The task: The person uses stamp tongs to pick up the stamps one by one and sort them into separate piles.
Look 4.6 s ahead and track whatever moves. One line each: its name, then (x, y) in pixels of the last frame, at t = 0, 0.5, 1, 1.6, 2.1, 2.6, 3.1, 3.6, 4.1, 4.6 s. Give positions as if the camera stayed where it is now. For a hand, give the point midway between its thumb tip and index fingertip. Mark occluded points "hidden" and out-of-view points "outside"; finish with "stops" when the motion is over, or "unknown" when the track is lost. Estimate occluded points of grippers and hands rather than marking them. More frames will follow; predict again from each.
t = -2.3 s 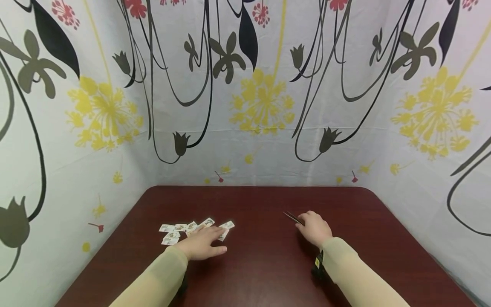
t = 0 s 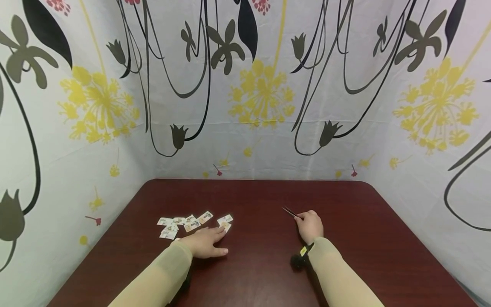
metal stamp tongs: (292, 213) (291, 215) (287, 217) (286, 217) (285, 224) (281, 229) (277, 232) (275, 233) (272, 232) (270, 234)
orange and white stamp: (226, 228) (229, 228) (235, 230) (235, 230) (239, 231) (244, 232) (249, 233) (251, 233) stops
left hand: (232, 242) (235, 245) (241, 246) (241, 246) (246, 246) (251, 248) (255, 249) unknown
right hand: (300, 217) (299, 218) (297, 220) (294, 220) (294, 225) (290, 230) (286, 233) (283, 234) (281, 234) (280, 235)

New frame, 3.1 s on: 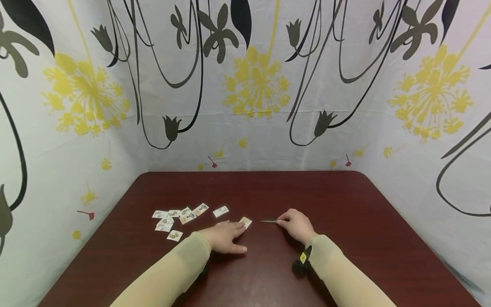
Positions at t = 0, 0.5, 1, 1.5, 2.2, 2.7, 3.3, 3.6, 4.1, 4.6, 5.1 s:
orange and white stamp: (245, 223) (247, 224) (249, 224) (249, 225) (250, 226) (251, 227) (251, 228) (251, 228) (251, 227) (252, 227) (255, 226)

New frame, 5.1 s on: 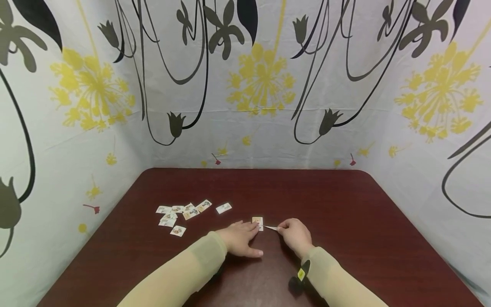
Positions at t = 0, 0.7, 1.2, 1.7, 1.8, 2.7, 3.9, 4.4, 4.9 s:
metal stamp tongs: (274, 229) (274, 228) (283, 226) (304, 222) (307, 221) (339, 214) (349, 217) (346, 222) (327, 226)
orange and white stamp: (258, 223) (259, 224) (266, 222) (288, 218) (291, 217) (322, 210) (326, 208) stops
pale white stamp: (224, 208) (224, 208) (224, 208) (224, 208) (226, 207) (237, 218) (241, 222) stops
right hand: (282, 230) (284, 230) (292, 227) (314, 223) (317, 222) (350, 214) (360, 218) (357, 224) (337, 227)

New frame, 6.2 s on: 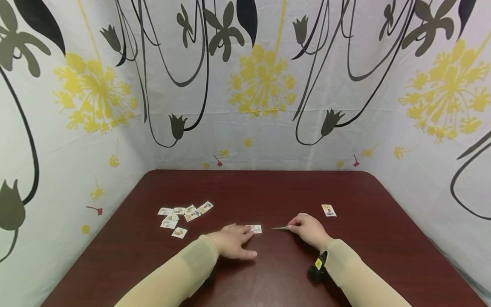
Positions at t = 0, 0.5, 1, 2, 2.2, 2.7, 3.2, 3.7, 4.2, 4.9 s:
metal stamp tongs: (283, 228) (276, 226) (274, 226) (273, 230) (274, 230) (270, 228) (271, 228) (273, 229) (276, 231) (275, 234)
right hand: (293, 228) (286, 227) (283, 226) (284, 231) (284, 231) (280, 229) (280, 229) (283, 230) (286, 232) (285, 235)

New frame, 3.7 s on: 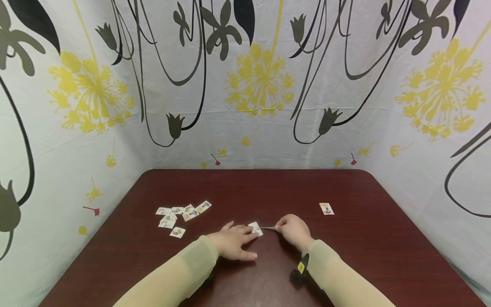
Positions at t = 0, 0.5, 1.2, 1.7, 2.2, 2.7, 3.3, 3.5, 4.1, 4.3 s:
metal stamp tongs: (272, 228) (274, 229) (273, 233) (274, 234) (274, 234) (277, 232) (284, 226) (288, 223) (296, 216) (300, 214)
pale white stamp: (255, 229) (257, 229) hidden hidden (258, 229) (261, 227) (268, 223) (272, 220) (281, 212) (285, 210)
right hand: (281, 229) (284, 231) (283, 234) (284, 235) (284, 235) (287, 232) (295, 227) (298, 224) (307, 217) (311, 215)

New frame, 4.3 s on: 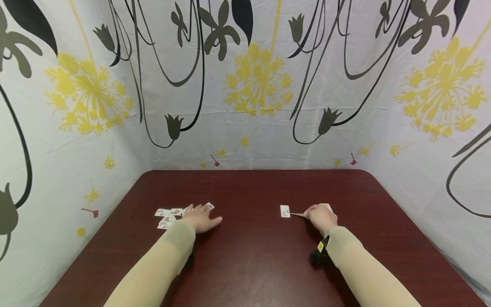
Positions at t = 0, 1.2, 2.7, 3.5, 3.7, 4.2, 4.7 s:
metal stamp tongs: (300, 215) (310, 214) (273, 228) stops
white stamp with dark figure: (209, 206) (244, 226) (254, 232) stops
left hand: (220, 214) (252, 240) (260, 245) stops
right hand: (310, 216) (321, 215) (283, 228) (280, 230) (281, 230) (282, 231) (284, 233)

